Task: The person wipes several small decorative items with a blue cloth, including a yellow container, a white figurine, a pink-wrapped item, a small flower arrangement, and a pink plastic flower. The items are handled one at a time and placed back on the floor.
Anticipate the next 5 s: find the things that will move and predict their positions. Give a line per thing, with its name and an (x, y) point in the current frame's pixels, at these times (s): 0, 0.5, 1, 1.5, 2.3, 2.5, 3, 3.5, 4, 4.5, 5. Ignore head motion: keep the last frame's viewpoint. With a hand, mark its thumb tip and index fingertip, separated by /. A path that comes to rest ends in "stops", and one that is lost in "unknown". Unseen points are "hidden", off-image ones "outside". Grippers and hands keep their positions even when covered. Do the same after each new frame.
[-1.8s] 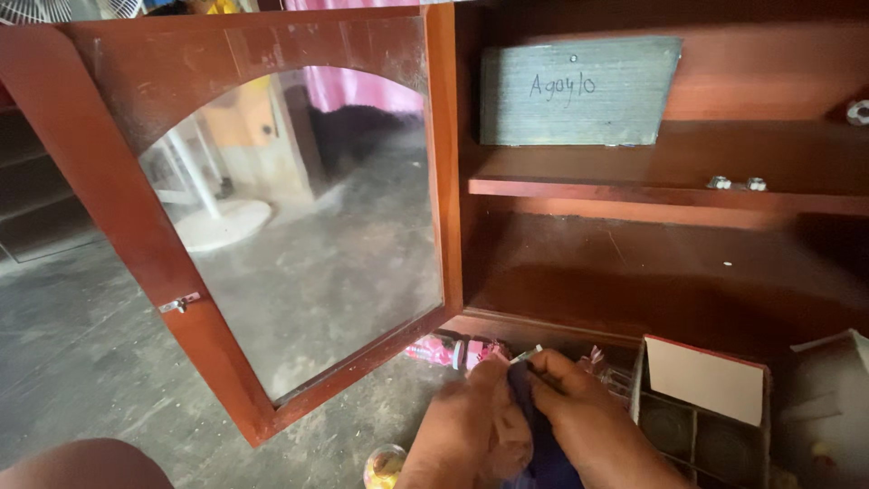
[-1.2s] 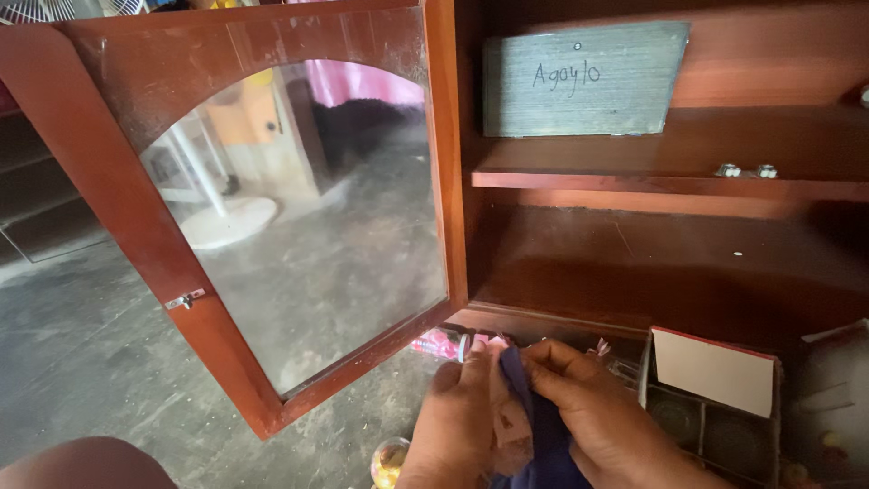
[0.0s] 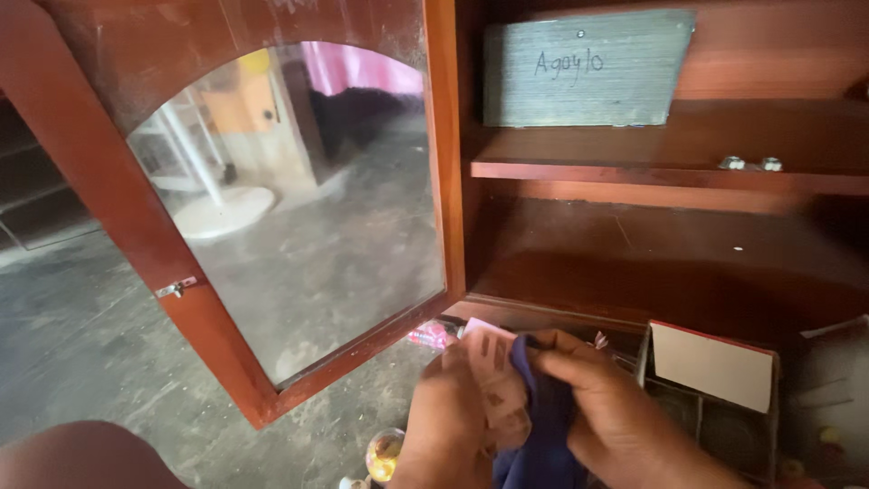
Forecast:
blue cloth: (546, 428) (549, 434) (530, 447) (529, 443) (524, 445) (524, 449) (538, 444) (543, 439) (550, 445) (561, 480) (546, 466)
pink wrapped figurine on a square base: (496, 383) (507, 390) (487, 387) (485, 378) (487, 358) (497, 362) (498, 380) (497, 353) (507, 360) (562, 379) (541, 374)
left hand: (463, 353)/(480, 352) (478, 336)/(497, 348) (480, 327)/(506, 343) (478, 329)/(511, 342) (469, 314)/(500, 307) (484, 298)/(512, 325) (484, 313)/(520, 335) (460, 297)/(504, 307) (482, 285)/(514, 300) (597, 397)/(585, 372) (542, 375)/(533, 359)
right hand: (541, 354)/(516, 344) (531, 349)/(529, 360) (525, 356)/(505, 347) (517, 348)/(509, 341) (528, 337)/(515, 321) (526, 336)/(506, 313) (531, 338)/(505, 327) (541, 324)/(537, 316) (539, 329)/(520, 322) (549, 306)/(541, 327) (525, 337)/(524, 342)

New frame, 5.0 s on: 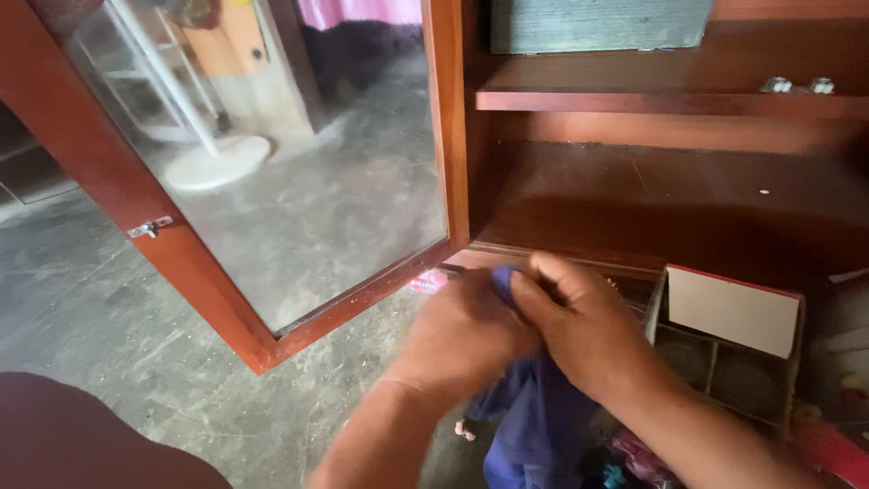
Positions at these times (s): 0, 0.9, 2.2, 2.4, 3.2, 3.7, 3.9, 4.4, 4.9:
blue cloth: (536, 414) (534, 424) (554, 405) (544, 403) (536, 401) (536, 402) (535, 400) (538, 396) (561, 389)
pink wrapped figurine on a square base: (532, 314) (498, 311) (457, 331) (451, 331) (447, 368) (432, 370) stops
white dog figurine on a block base: hidden hidden (519, 329) (519, 329) (519, 329) (519, 329) (521, 334) (523, 317) (525, 292)
left hand: (533, 322)/(524, 307) (537, 331)/(527, 303) (468, 347)/(428, 314) (455, 346)/(430, 313) (434, 371)/(437, 339) (506, 341)/(514, 313) (517, 355)/(529, 319) (506, 343)/(503, 333) (496, 262)/(501, 264)
right hand: (516, 283)/(516, 289) (516, 288)/(524, 309) (565, 314)/(542, 321) (582, 324)/(542, 338) (557, 345)/(532, 343) (557, 349)/(534, 346) (563, 350)/(540, 345) (560, 350)/(539, 345) (555, 303)/(538, 309)

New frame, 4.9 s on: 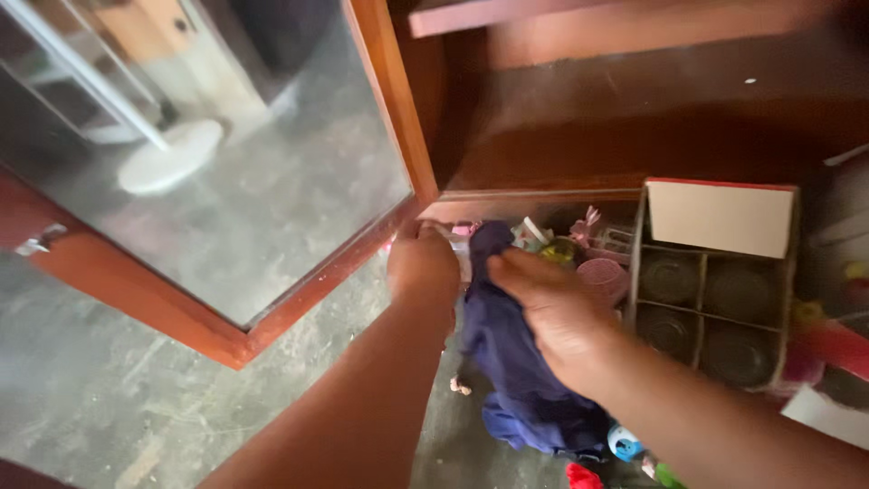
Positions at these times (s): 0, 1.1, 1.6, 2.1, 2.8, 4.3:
blue cloth: (513, 353) (519, 388) (492, 409) (539, 416) (516, 428) (478, 436)
white dog figurine on a block base: (459, 254) (446, 284) (445, 327) (441, 263) (445, 228) (390, 236)
left hand: (432, 228)/(442, 229) (401, 235)/(402, 218) (388, 192)/(449, 230) (371, 187)/(453, 197) (409, 183)/(435, 195) (328, 145)/(387, 178)
right hand: (492, 260)/(477, 270) (514, 232)/(493, 244) (451, 243)/(425, 242) (461, 218)/(437, 207) (463, 213)/(439, 190) (440, 232)/(425, 221)

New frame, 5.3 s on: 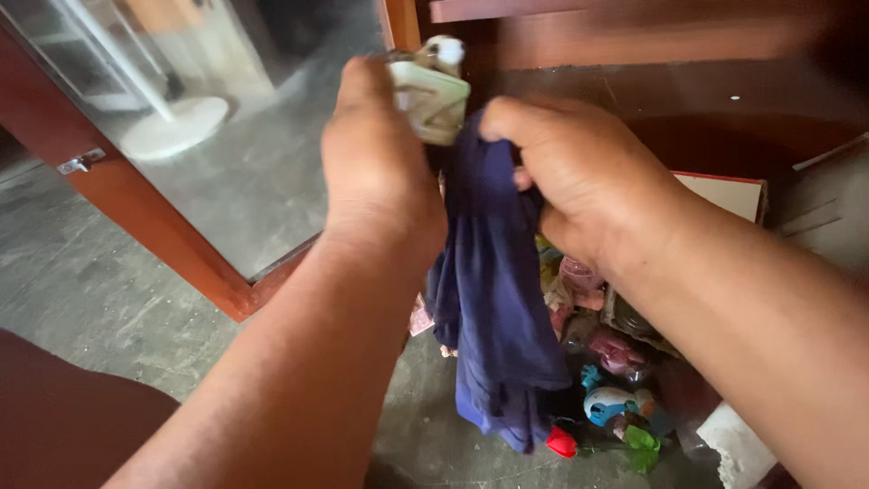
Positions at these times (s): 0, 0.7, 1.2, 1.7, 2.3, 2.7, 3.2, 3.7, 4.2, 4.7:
blue cloth: (496, 292) (501, 272) (500, 274) (516, 288) (506, 264) (516, 275) (504, 264) (509, 309) (502, 304) (511, 335)
white dog figurine on a block base: (430, 92) (433, 123) (449, 112) (451, 131) (452, 152) (467, 160) (473, 142) (424, 148) (441, 142) (420, 127)
left hand: (366, 57)/(415, 61) (391, 103)/(431, 106) (396, 79)/(447, 91) (466, 81)/(484, 110) (416, 129)/(481, 143) (403, 92)/(477, 143) (462, 89)/(479, 128) (421, 102)/(462, 150) (389, 113)/(450, 143) (387, 104)/(461, 156)
right hand: (475, 118)/(490, 125) (464, 139)/(466, 127) (496, 112)/(489, 123) (505, 90)/(513, 90) (502, 80)/(481, 98) (518, 82)/(495, 96) (525, 100)/(503, 93) (468, 129)/(459, 134) (499, 126)/(492, 136) (451, 138)/(462, 148)

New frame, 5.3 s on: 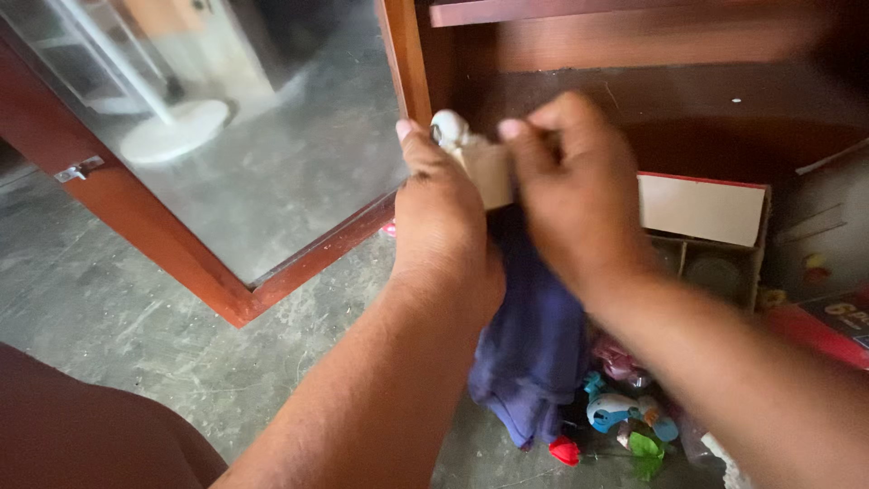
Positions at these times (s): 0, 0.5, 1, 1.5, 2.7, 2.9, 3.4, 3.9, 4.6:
white dog figurine on a block base: (474, 160) (445, 149) (424, 134) (346, 211) hidden hidden (431, 343) stops
pink beaded flowers in a small glass: hidden hidden hidden (466, 242) (466, 242) (466, 242) (466, 242) (466, 242) (458, 195)
left hand: (402, 130)/(475, 162) (379, 119)/(452, 155) (388, 117)/(471, 146) (381, 196)/(382, 208) (416, 350)/(428, 321) (420, 344)/(425, 307) (464, 293)/(452, 266) (483, 255)/(479, 238) (469, 183)/(454, 199)
right hand: (494, 111)/(522, 124) (467, 124)/(474, 128) (446, 140)/(461, 149) (517, 190)/(496, 216) (499, 235)/(493, 252) (498, 244)/(496, 258) (505, 250)/(499, 257) (515, 252)/(508, 260) (506, 224)/(499, 233)

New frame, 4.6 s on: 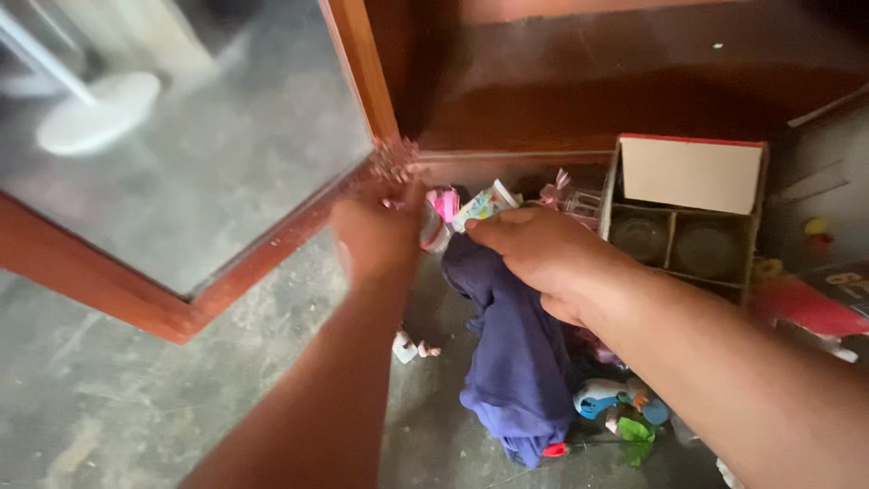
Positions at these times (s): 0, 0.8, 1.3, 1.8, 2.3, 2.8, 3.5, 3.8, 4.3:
blue cloth: (513, 346) (512, 403) (541, 381) (529, 369) (525, 349) (515, 377) (508, 376) (513, 377) (534, 401)
pink beaded flowers in a small glass: (411, 197) (378, 93) (395, 81) (410, 80) (393, 82) (373, 90) (362, 96) (359, 114) (403, 219)
left hand: (425, 180)/(410, 199) outside/(320, 12) (272, 3)/(301, 43) outside/(382, 39) (305, 24)/(318, 14) (315, 7)/outside (365, 8)/(345, 5) (343, 30)/(345, 10) (365, 91)/(385, 116)
right hand: (472, 225)/(465, 236) (376, 183)/(375, 175) (421, 154)/(417, 146) (445, 141)/(408, 146) (439, 105)/(406, 121) (381, 174)/(377, 103) (375, 187)/(374, 149) (384, 196)/(385, 170) (422, 300)/(425, 242)

